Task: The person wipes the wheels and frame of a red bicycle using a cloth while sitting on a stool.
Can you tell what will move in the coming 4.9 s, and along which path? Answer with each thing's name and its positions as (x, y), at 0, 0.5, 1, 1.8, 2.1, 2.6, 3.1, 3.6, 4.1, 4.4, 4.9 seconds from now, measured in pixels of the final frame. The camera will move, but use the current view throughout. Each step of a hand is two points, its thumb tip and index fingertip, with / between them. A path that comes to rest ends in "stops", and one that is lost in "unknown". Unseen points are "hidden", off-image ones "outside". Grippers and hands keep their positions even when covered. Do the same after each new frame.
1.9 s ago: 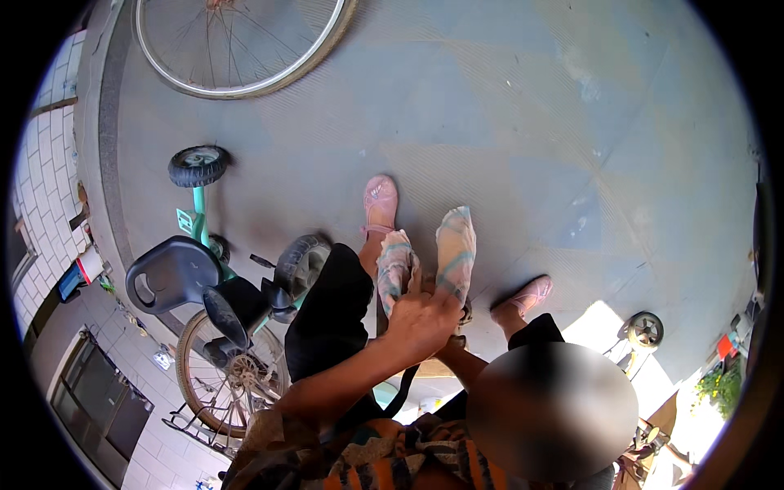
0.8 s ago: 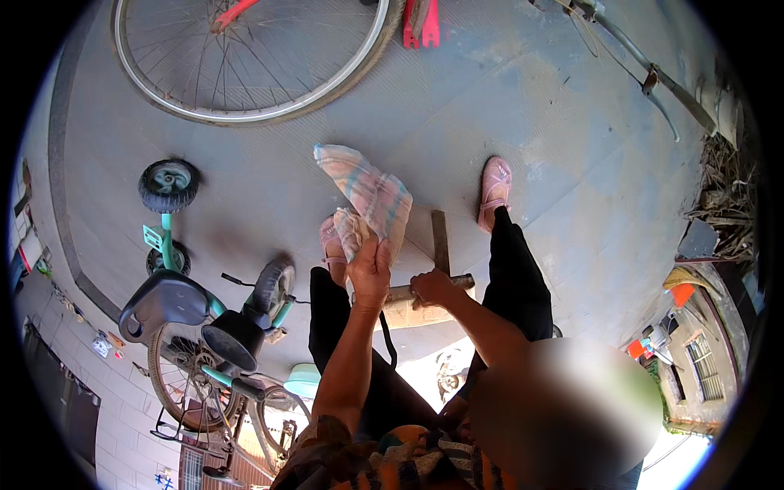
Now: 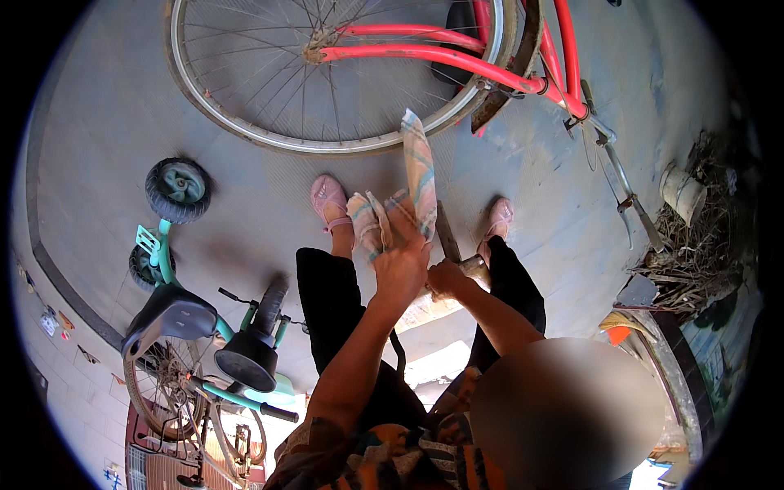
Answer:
pastel plaid cloth: (402, 196) (412, 190) (407, 152) (442, 97) (427, 115) (397, 151) (428, 147) (463, 99) (455, 58) (441, 64) (443, 58)
small wooden stool: (432, 294) (431, 269) (434, 226) stops
left hand: (427, 250)/(419, 250) (403, 211)/(395, 208) (407, 171)/(410, 158) (407, 132)/(389, 89) (379, 146)/(353, 104) (327, 166)/(322, 158) (334, 159)/(332, 139) (450, 30)/(444, 11) outside outside outside
right hand: (438, 299)/(434, 284) (467, 265)/(458, 243) (511, 183)/(507, 161) (514, 76)/(499, 65) (485, 84)/(472, 77) (467, 102)/(456, 92) (512, 81)/(500, 68) (524, 53)/(513, 42) (493, 47)/(483, 37) (513, 55)/(497, 44) (525, 37)/(515, 22)

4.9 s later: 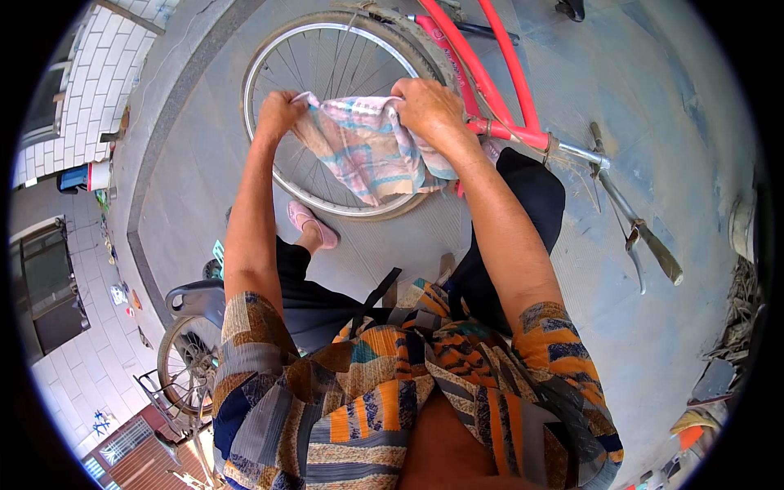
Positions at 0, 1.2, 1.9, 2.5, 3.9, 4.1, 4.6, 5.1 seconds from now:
pastel plaid cloth: (368, 145) (395, 134) (395, 126) (412, 131) (401, 126) (412, 127) (413, 130) (396, 126)
left hand: (305, 105)/(303, 103) (447, 134)/(452, 111) (450, 134)/(454, 110) (344, 137)/(340, 121) (417, 127)/(418, 118) (377, 129)/(381, 114) (397, 131)/(395, 125) (371, 152)/(365, 125)
right hand: (404, 105)/(402, 95) (405, 86)/(408, 74) (423, 85)/(424, 66) (447, 83)/(446, 65) (405, 86)/(408, 78) (418, 84)/(419, 75) (409, 84)/(410, 75) (399, 125)/(398, 115)

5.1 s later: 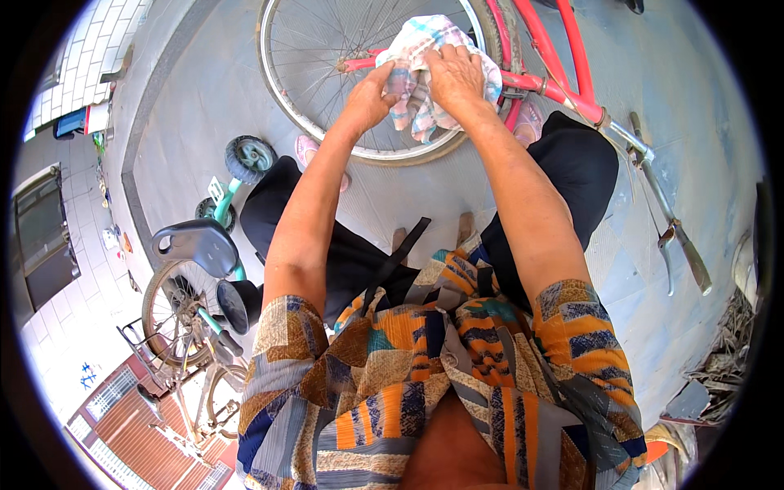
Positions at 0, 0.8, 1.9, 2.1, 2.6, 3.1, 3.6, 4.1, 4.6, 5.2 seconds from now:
pastel plaid cloth: (429, 71) (422, 75) (395, 75) (402, 64) (399, 77) (388, 78) (379, 76) (385, 96) (386, 10) outside
left hand: (395, 96)/(392, 65) (398, 74)/(393, 55) (420, 97)/(413, 57) (437, 107)/(439, 73) (373, 118)/(372, 105) (369, 109)/(368, 94) (361, 103)/(354, 78) (362, 100)/(360, 86) outside outside
right hand: (432, 70)/(433, 60) (430, 69)/(414, 50) (446, 69)/(438, 55) (456, 75)/(448, 51) (432, 67)/(428, 52) (402, 65)/(399, 58) (400, 52)/(393, 49) (405, 44)/(382, 40) outside (473, 7)/(466, 6)

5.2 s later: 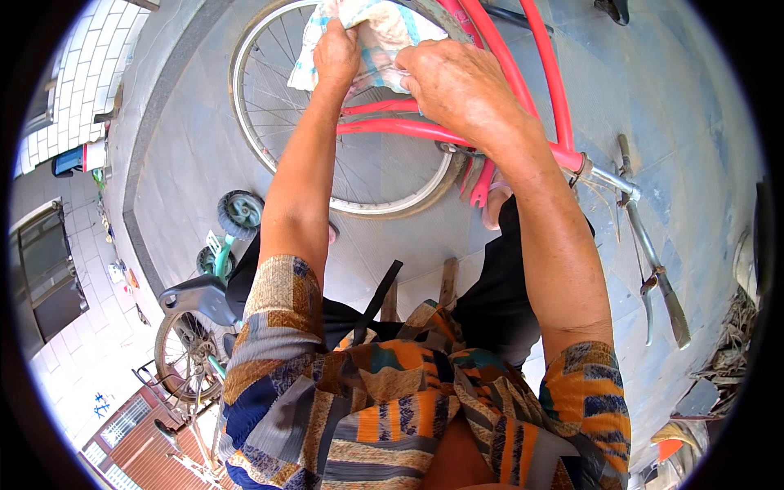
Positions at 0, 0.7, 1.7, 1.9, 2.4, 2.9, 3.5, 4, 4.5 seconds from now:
pastel plaid cloth: (368, 43) (351, 54) (361, 86) (360, 97) (361, 77) (369, 71) (369, 77) (381, 73) (380, 67)
left hand: (355, 30)/(343, 31) (355, 38)/(341, 33) (342, 48)/(336, 52) (331, 82)/(328, 78) (365, 69)/(366, 56) (387, 60)/(376, 41) (383, 82)/(377, 67) (362, 85)/(362, 84) (350, 99)/(344, 96)
right hand: (426, 78)/(420, 75) (416, 79)/(407, 73) (427, 77)/(432, 69) (436, 80)/(441, 71) (439, 75)/(445, 69) (433, 71)/(435, 63) (431, 72)/(428, 66) (436, 71)/(441, 63) (452, 65)/(446, 57)

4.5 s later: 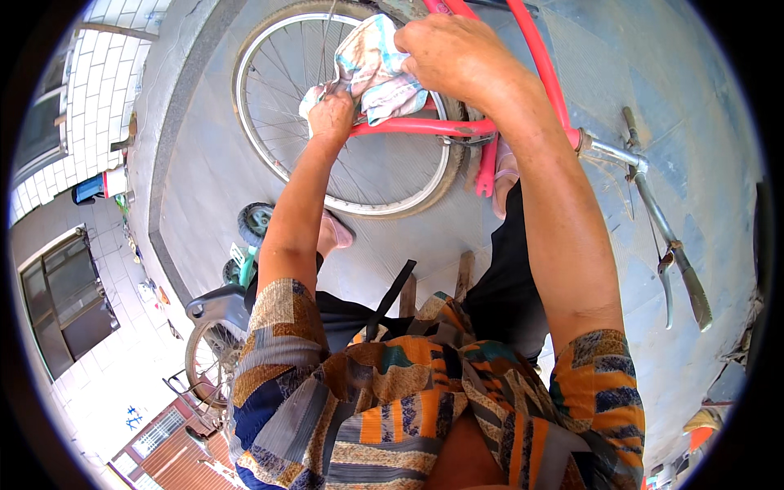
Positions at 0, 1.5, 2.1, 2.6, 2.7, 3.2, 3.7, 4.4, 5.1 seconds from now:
pastel plaid cloth: (371, 71) (315, 249) (326, 268) (355, 251) (354, 251) (289, 246) (273, 109) (316, 84) (308, 98)
left hand: (346, 106)/(341, 103) (240, 262)/(251, 263) (281, 278)/(291, 284) (365, 323)/(360, 319) (349, 316)/(347, 314) (228, 273)/(234, 264) (190, 103)/(166, 103) (299, 165)/(293, 149) (321, 185)/(319, 175)
right hand: (420, 58)/(415, 52) (368, 226)/(374, 233) (346, 200)/(342, 223) (350, 165)/(352, 180) (352, 160)/(352, 175) (320, 115)/(322, 132) (262, 9)/(259, 12) (296, 72)/(287, 54) (283, 63)/(278, 63)

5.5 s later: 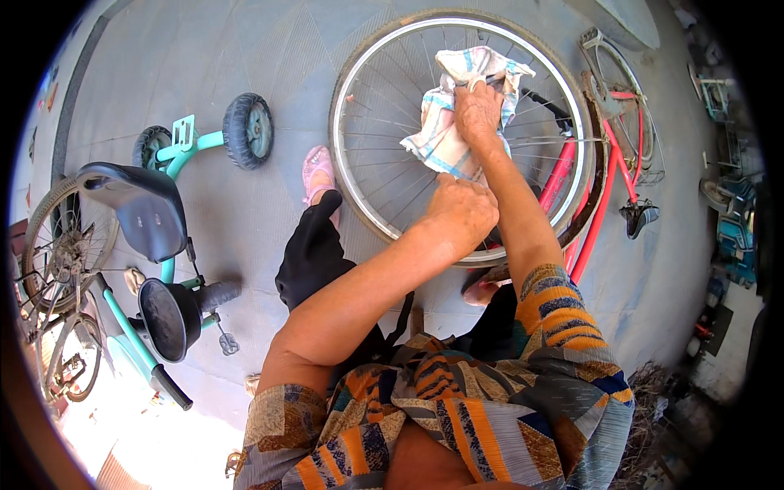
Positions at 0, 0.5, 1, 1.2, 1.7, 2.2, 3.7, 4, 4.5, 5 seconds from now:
pastel plaid cloth: (459, 110) (449, 70) (445, 83) (438, 86) (422, 84) (406, 82) (426, 89) (401, 99) (376, 106) (423, 103)
left hand: (470, 214)/(475, 201) (459, 220)/(468, 202) (475, 220)/(477, 206) (471, 224)/(470, 212) (474, 262)/(474, 237) (478, 285)/(472, 241) (488, 290)/(470, 268) (484, 289)/(471, 269) (462, 273)/(461, 261) (482, 289)/(466, 267)
right hand: (460, 99)/(462, 93) (445, 54)/(447, 44) (451, 95)/(451, 93) (441, 76)/(442, 72) (426, 102)/(416, 93) (407, 76)/(402, 69) (415, 137)/(414, 137) (372, 148)/(360, 148) (388, 149)/(385, 148) (460, 108)/(451, 100)

